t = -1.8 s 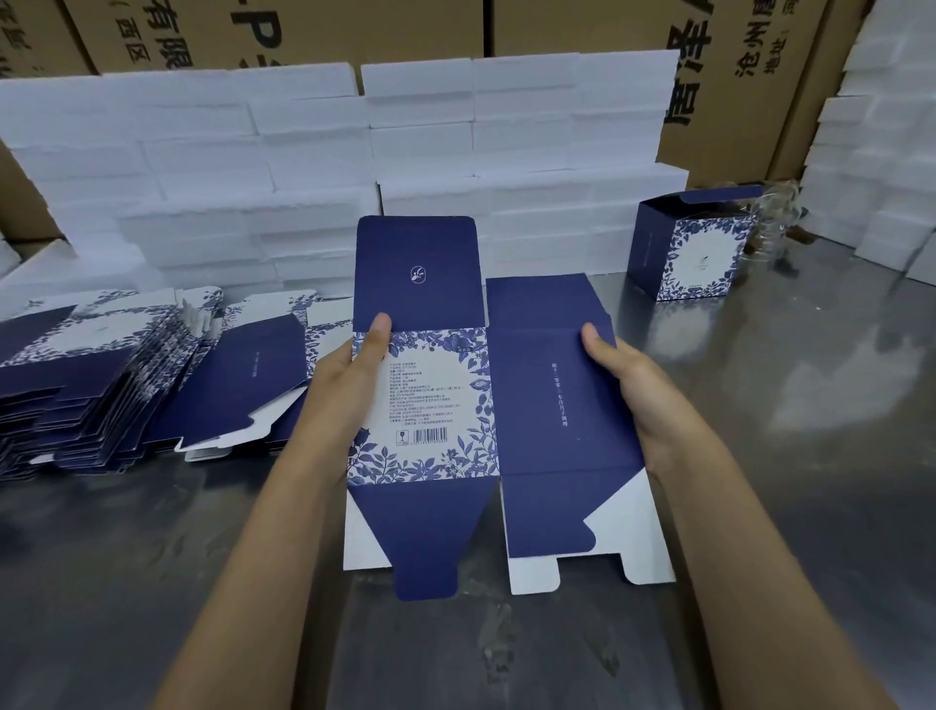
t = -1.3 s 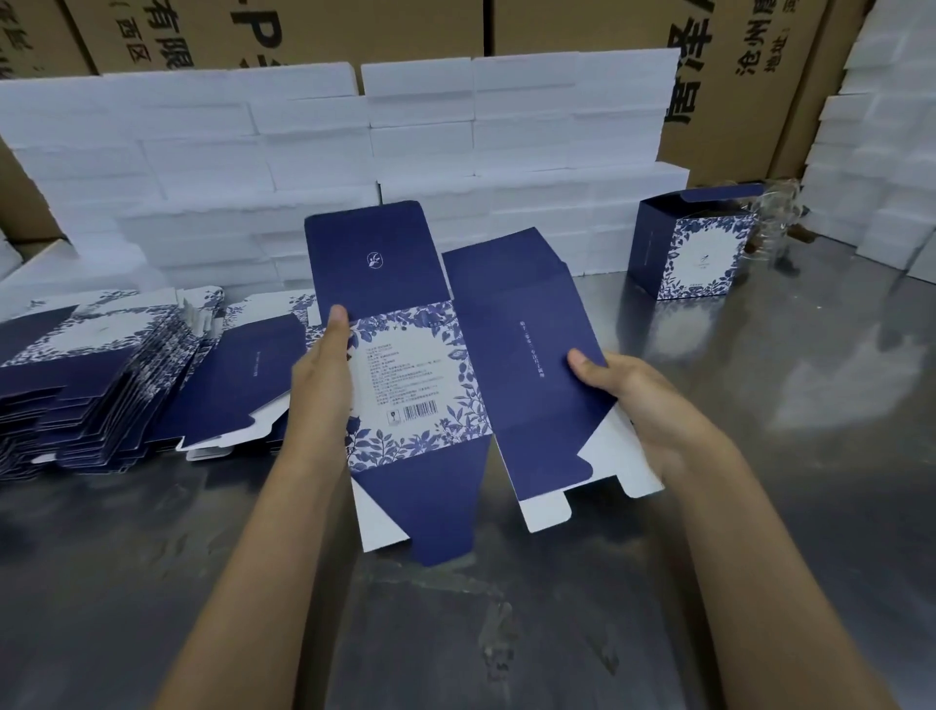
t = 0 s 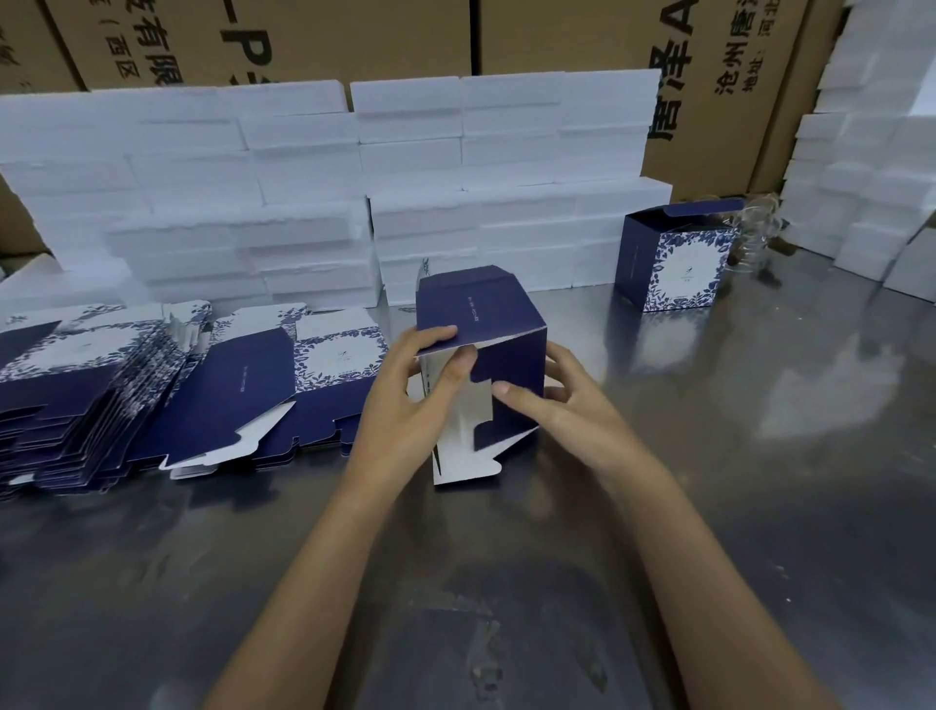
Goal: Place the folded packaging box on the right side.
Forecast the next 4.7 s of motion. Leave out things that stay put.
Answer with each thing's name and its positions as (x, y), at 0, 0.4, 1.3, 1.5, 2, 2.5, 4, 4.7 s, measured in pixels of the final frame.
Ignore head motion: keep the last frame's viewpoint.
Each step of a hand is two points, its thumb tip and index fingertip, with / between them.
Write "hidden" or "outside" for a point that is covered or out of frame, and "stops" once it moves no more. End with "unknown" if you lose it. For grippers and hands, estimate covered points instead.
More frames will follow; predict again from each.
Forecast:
navy floral packaging box: (480, 366) (468, 370) (468, 374) (469, 374) (467, 376) (479, 373) (478, 375) (487, 345)
left hand: (471, 351)/(465, 328) (457, 374)/(449, 347) (447, 382)/(445, 352) (453, 380)/(447, 350) (448, 381)/(446, 350) (465, 416)/(460, 344) (447, 372)/(455, 328) (488, 408)/(480, 440)
right hand: (492, 384)/(518, 338) (490, 420)/(517, 385) (506, 413)/(549, 429) (509, 403)/(552, 420) (513, 364)/(547, 388) (489, 366)/(500, 332) (535, 344)/(530, 317) (522, 349)/(530, 308)

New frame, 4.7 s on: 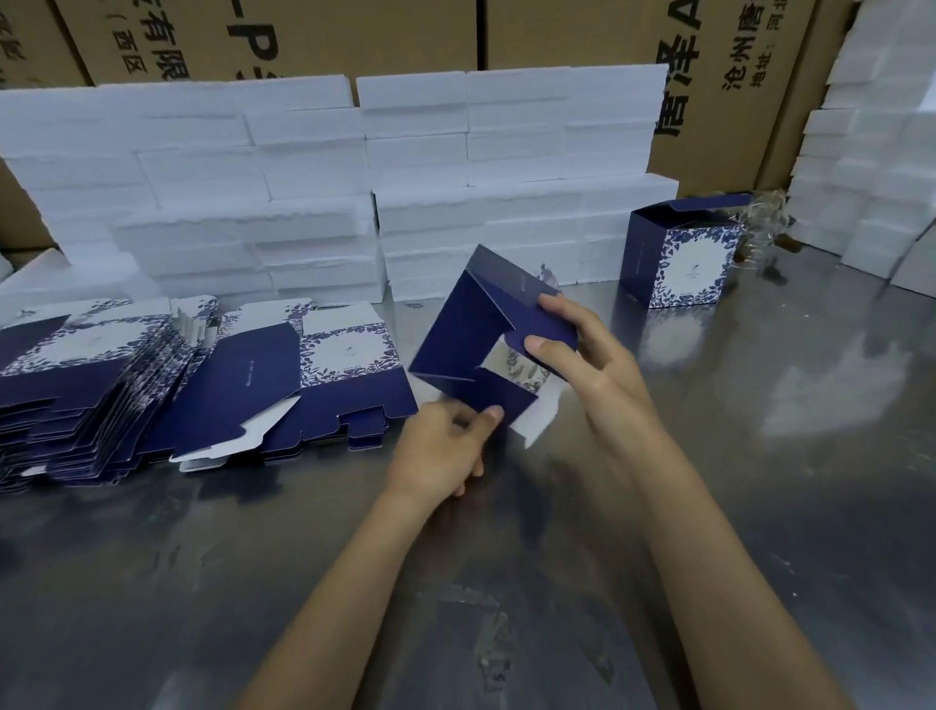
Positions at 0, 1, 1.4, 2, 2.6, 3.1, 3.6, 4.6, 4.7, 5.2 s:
navy floral packaging box: (494, 340) (477, 357) (494, 372) (496, 373) (498, 373) (500, 369) (500, 361) (484, 367) stops
left hand: (494, 403)/(486, 434) (458, 363)/(456, 328) (487, 370)/(483, 344) (480, 361)/(485, 344) (457, 360)/(469, 345) (454, 360)/(472, 339) (533, 445)/(504, 374) (478, 398)/(465, 330) (482, 401)/(471, 324) (471, 403)/(486, 349)
right hand: (529, 344)/(538, 303) (538, 401)/(515, 319) (498, 370)/(496, 340) (513, 365)/(506, 341) (527, 363)/(522, 344) (536, 361)/(529, 341) (565, 330)/(534, 343) (525, 396)/(531, 321) (521, 400)/(525, 321) (562, 399)/(521, 344)

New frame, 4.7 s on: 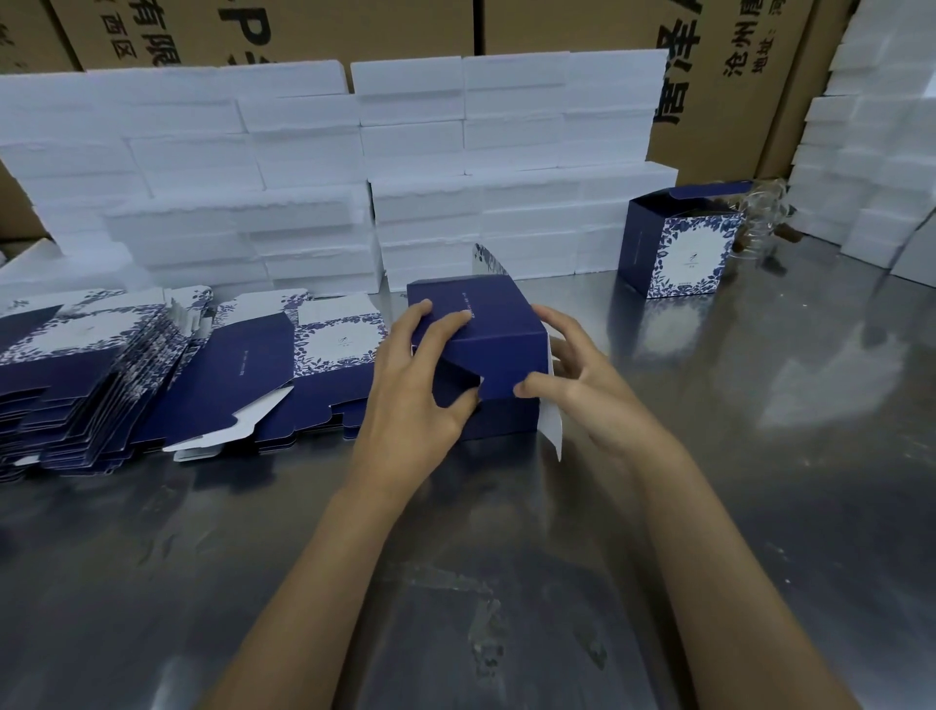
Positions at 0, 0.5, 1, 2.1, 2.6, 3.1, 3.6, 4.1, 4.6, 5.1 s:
navy floral packaging box: (480, 356) (478, 351) (473, 352) (488, 350) (485, 352) (506, 355) (499, 382) stops
left hand: (477, 390)/(466, 313) (466, 392)/(481, 337) (468, 402)/(479, 374) (474, 391)/(479, 328) (430, 335)/(440, 349) (449, 311)/(432, 287) (455, 328)/(433, 357) (453, 326)/(426, 366) (437, 312)/(418, 337) (428, 297)/(414, 324)
right hand: (517, 389)/(521, 310) (557, 388)/(516, 333) (514, 408)/(503, 337) (502, 362)/(524, 342) (537, 314)/(533, 331) (576, 340)/(568, 325) (528, 345)/(540, 295) (533, 355)/(534, 291) (535, 350)/(536, 281) (535, 351)/(529, 285)

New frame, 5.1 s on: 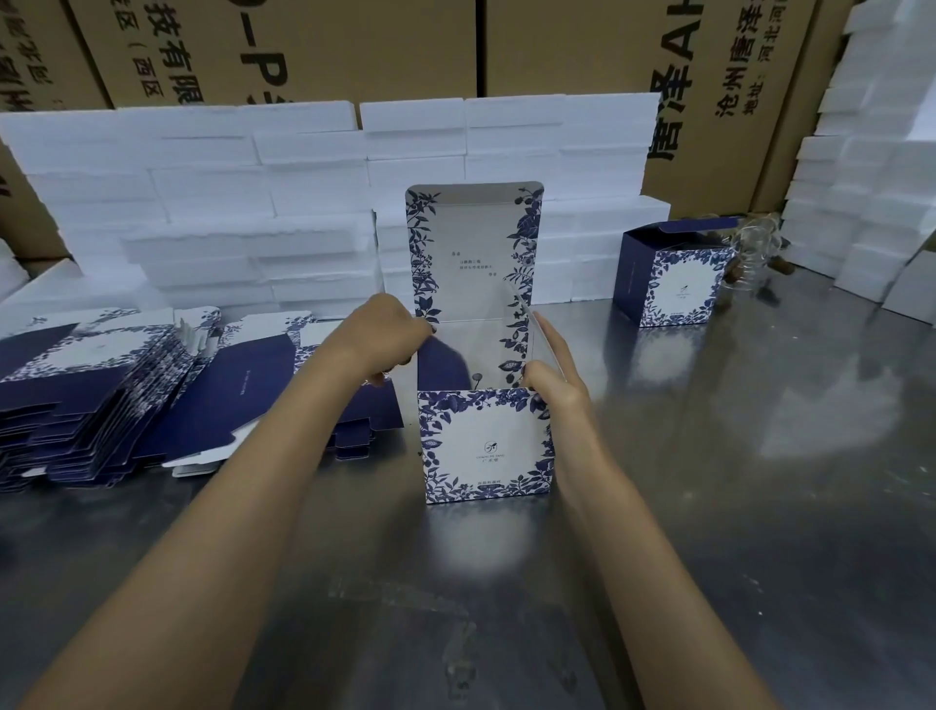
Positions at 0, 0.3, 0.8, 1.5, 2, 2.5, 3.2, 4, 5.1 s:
navy floral packaging box: (484, 414) (483, 413) (472, 419) (468, 425) (473, 424) (471, 420) (478, 421) (482, 428) (491, 434)
left hand: (420, 324)/(406, 350) (426, 316)/(403, 341) (426, 348)/(435, 323) (417, 355)/(431, 326) (420, 356)/(433, 325) (421, 358)/(434, 326) (424, 362)/(440, 329) (422, 358)/(422, 329) (460, 323)/(465, 335)
right hand: (518, 380)/(516, 315) (515, 378)/(518, 313) (527, 325)/(507, 325) (506, 380)/(574, 390) (516, 382)/(572, 385) (506, 351)/(565, 359) (512, 337)/(551, 349) (541, 319)/(524, 313) (489, 329)/(488, 346)

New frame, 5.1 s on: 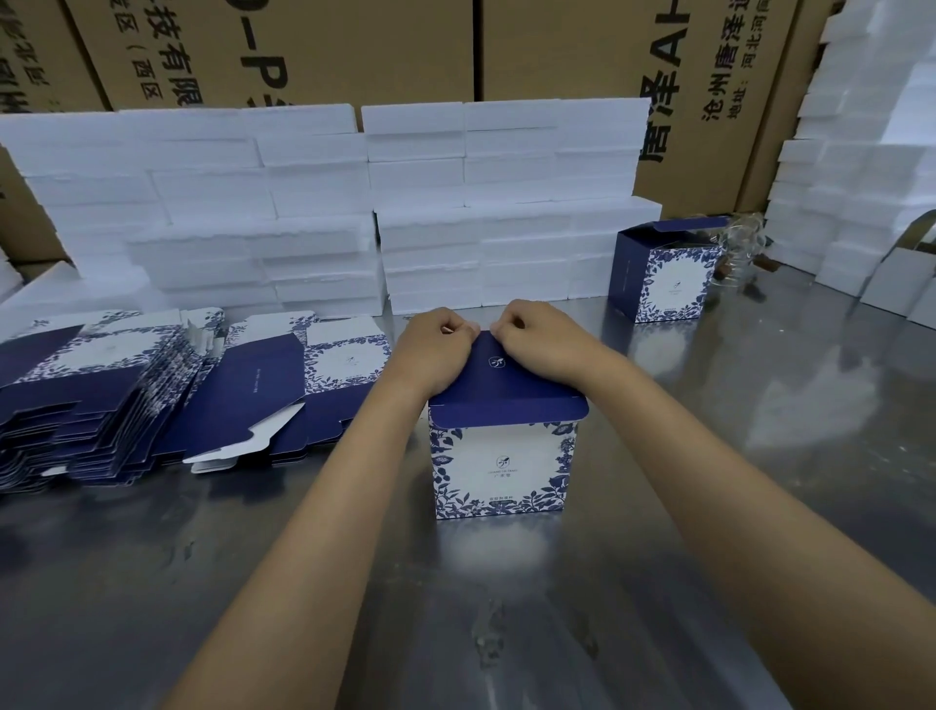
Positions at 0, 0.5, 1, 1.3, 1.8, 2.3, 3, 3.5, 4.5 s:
navy floral packaging box: (503, 425) (504, 424) (506, 424) (507, 430) (552, 432) (579, 428) (575, 420) (577, 413) (729, 311)
left hand: (473, 318)/(477, 330) (468, 319)/(473, 332) (457, 317)/(460, 337) (451, 338)/(478, 333) (495, 358)/(495, 331) (579, 411)/(580, 399) (566, 405)/(570, 385) (536, 405)/(537, 376) (709, 329)/(721, 297)
right hand: (499, 324)/(499, 341) (510, 321)/(516, 339) (508, 317)/(523, 327) (497, 327)/(509, 331) (506, 391)/(522, 379) (574, 410)/(576, 382) (586, 402)/(583, 374) (605, 399)/(603, 374) (702, 345)/(731, 311)

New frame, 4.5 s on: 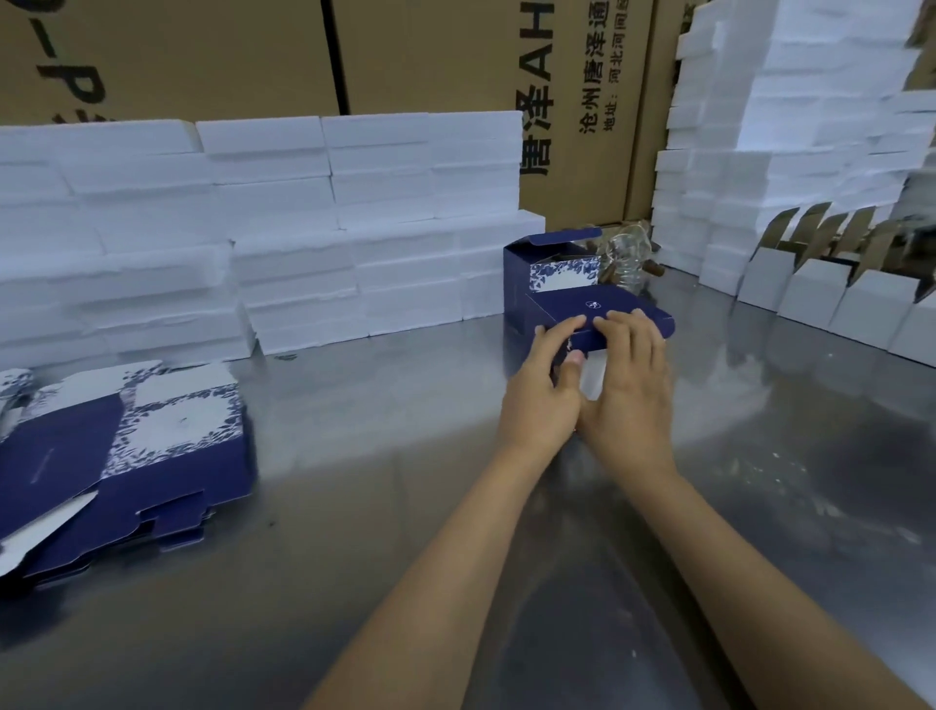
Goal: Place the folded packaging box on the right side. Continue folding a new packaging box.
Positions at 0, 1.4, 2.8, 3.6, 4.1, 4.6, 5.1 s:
navy floral packaging box: (592, 329) (578, 315) stops
navy floral packaging box: (110, 461) (110, 461) (128, 408) (371, 385) (374, 398) (364, 407) (357, 441)
left hand: (576, 351)/(584, 315) (477, 451)/(499, 422) (74, 427)/outside (236, 515)/(304, 407) (252, 461)/(242, 422) (233, 454)/(245, 432) (235, 458)/(235, 433)
right hand: (574, 367)/(599, 328) (500, 444)/(492, 386) (250, 432)/(236, 486) (412, 403)/(391, 402) (431, 431)/(426, 400) (422, 437)/(415, 406) (396, 461)/(397, 438)

